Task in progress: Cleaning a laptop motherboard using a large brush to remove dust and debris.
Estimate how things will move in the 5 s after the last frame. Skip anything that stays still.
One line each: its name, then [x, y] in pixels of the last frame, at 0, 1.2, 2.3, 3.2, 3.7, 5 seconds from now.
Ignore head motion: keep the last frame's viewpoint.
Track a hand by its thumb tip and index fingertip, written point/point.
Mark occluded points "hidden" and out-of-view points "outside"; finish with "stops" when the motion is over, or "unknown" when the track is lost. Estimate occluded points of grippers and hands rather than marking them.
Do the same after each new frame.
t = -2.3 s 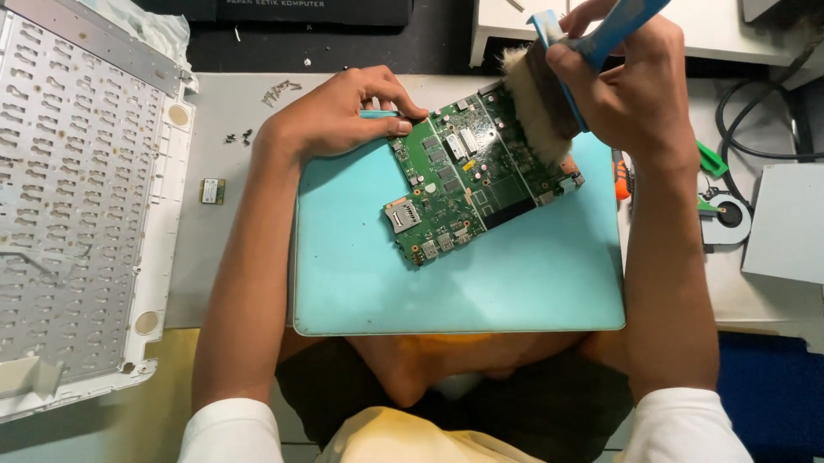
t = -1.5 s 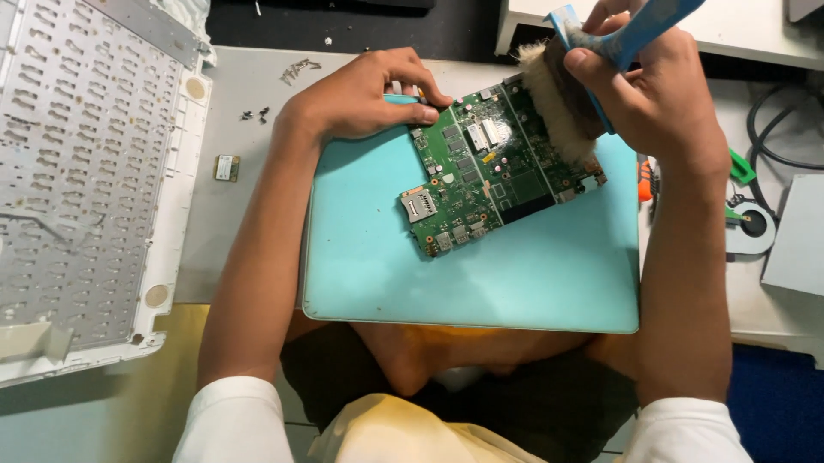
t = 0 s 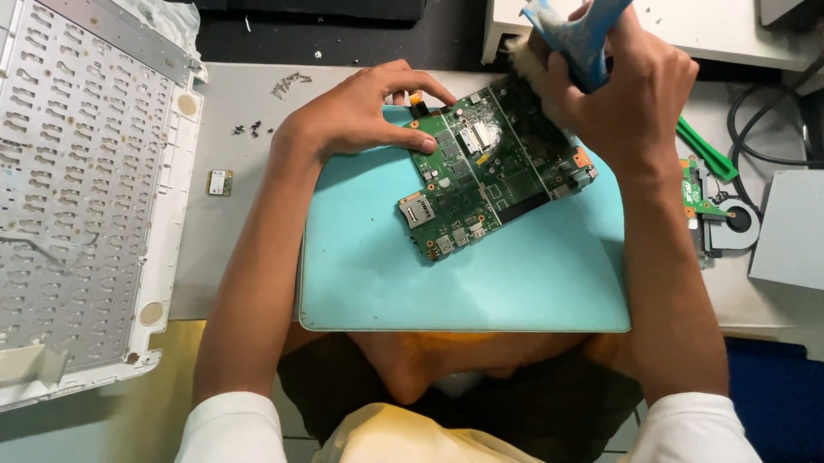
large blue-handled brush: [569, 44] [522, 85] [552, 54] [556, 45] [513, 81] [494, 112]
left hand: [436, 151]/[452, 108] [435, 148]/[453, 104] [435, 148]/[453, 107] [438, 146]/[454, 106] [436, 152]/[444, 87] [433, 142]/[436, 117]
right hand: [557, 59]/[583, 26] [503, 110]/[511, 81] [542, 78]/[579, 59] [550, 53]/[568, 26] [500, 106]/[510, 61] [484, 140]/[497, 113]

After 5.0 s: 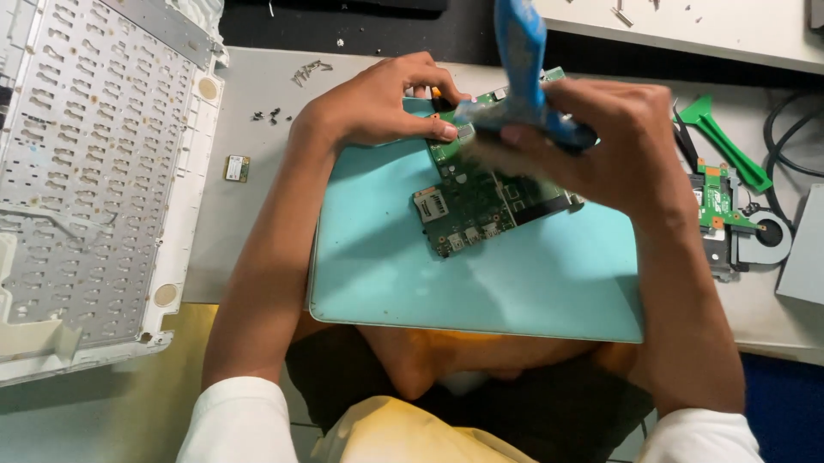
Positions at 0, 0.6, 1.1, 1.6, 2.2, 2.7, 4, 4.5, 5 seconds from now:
large blue-handled brush: [521, 109] [595, 55] [602, 45] [604, 47] [594, 43] [567, 62] [615, 42] [631, 48] [638, 59]
left hand: [455, 137]/[459, 111] [457, 133]/[464, 110] [454, 131]/[468, 107] [445, 109]/[471, 96] [451, 112]/[460, 104] stops
right hand: [510, 138]/[524, 111] [590, 54]/[641, 72] [595, 41]/[633, 48] [596, 68]/[620, 27] [585, 55]/[608, 24] [547, 82]/[565, 60] [612, 50]/[632, 22] [624, 52]/[645, 23] [628, 70]/[668, 59]

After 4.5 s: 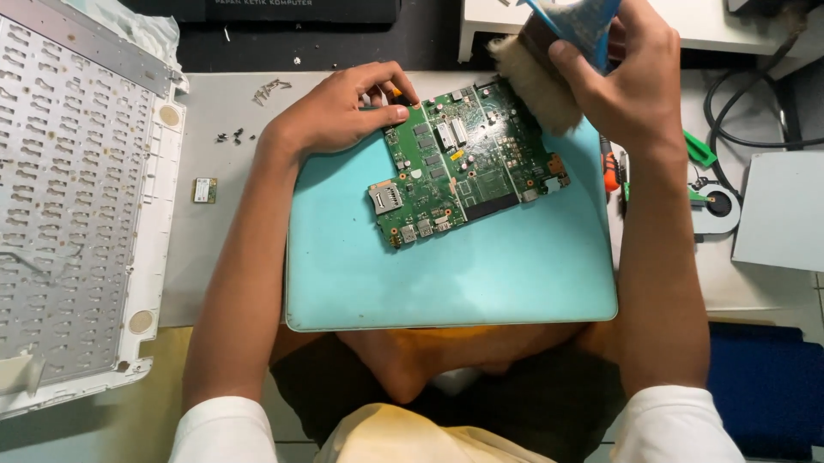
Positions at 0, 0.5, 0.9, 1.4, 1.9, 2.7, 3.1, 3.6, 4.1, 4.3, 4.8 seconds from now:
large blue-handled brush: [564, 41] [574, 51] [574, 52] [577, 50] [571, 53] [558, 56] [570, 50] [580, 48] [570, 49] [581, 37] [561, 38]
right hand: [558, 45]/[573, 17] [567, 62]/[603, 49] [569, 54]/[602, 42] [572, 57]/[599, 44] [565, 57]/[605, 56] [547, 67]/[593, 69] [554, 60]/[597, 59] [568, 58]/[607, 52] [560, 53]/[588, 42] [567, 46]/[606, 45] [554, 54]/[594, 12]

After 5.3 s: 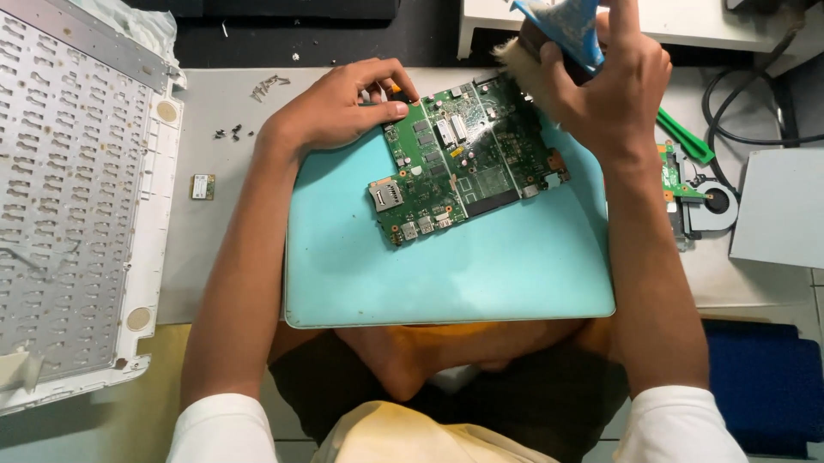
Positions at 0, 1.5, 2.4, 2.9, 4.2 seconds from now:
right hand: [547, 48]/outside [546, 52]/[583, 6] [542, 39]/outside [543, 41]/outside [542, 45]/outside

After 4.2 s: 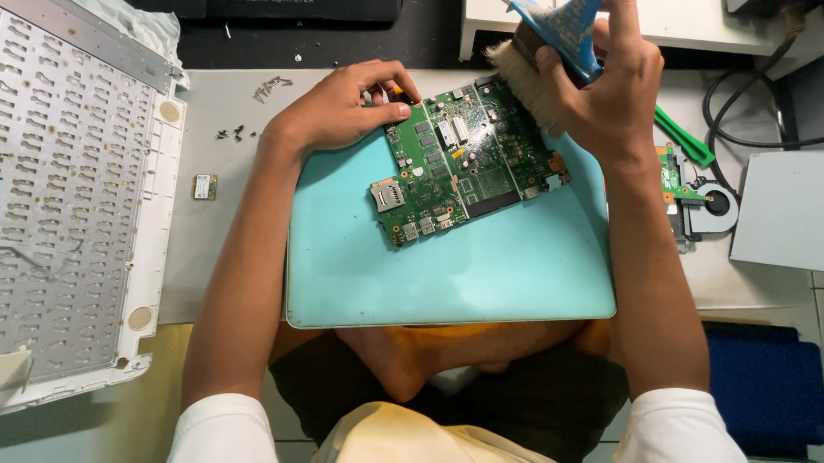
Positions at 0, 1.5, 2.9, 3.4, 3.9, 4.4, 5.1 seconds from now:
large blue-handled brush: [551, 44] [550, 44] [553, 40] [571, 35] [575, 40] stops
left hand: [408, 112]/[415, 109] [407, 111]/[404, 94] [409, 112]/[414, 106] stops
right hand: [543, 47]/outside [543, 49]/outside [537, 43]/outside [555, 42]/[594, 15] [568, 44]/[619, 1] [574, 43]/[618, 1] [567, 48]/[611, 18]

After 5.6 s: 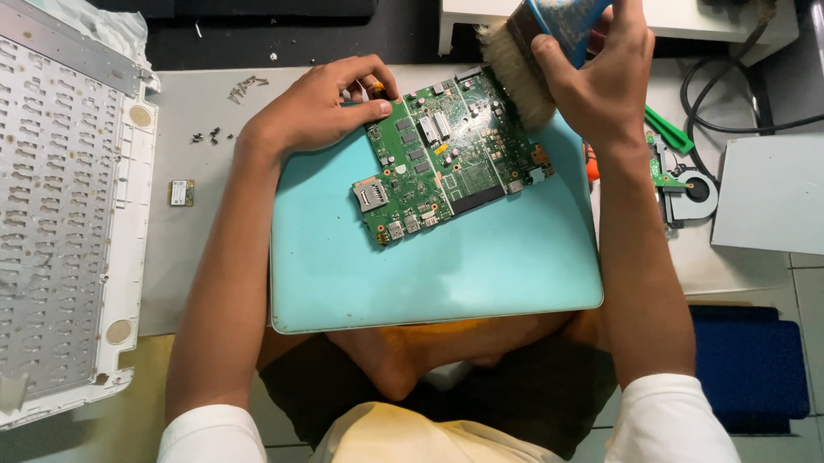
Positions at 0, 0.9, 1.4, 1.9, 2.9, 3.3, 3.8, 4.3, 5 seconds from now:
right hand: [543, 36]/[579, 6] [544, 35]/[580, 25] [535, 35]/[571, 9] [541, 34]/[572, 12] [546, 37]/outside [549, 38]/outside [538, 49]/[575, 34] [541, 56]/[548, 26] [545, 42]/[564, 20]

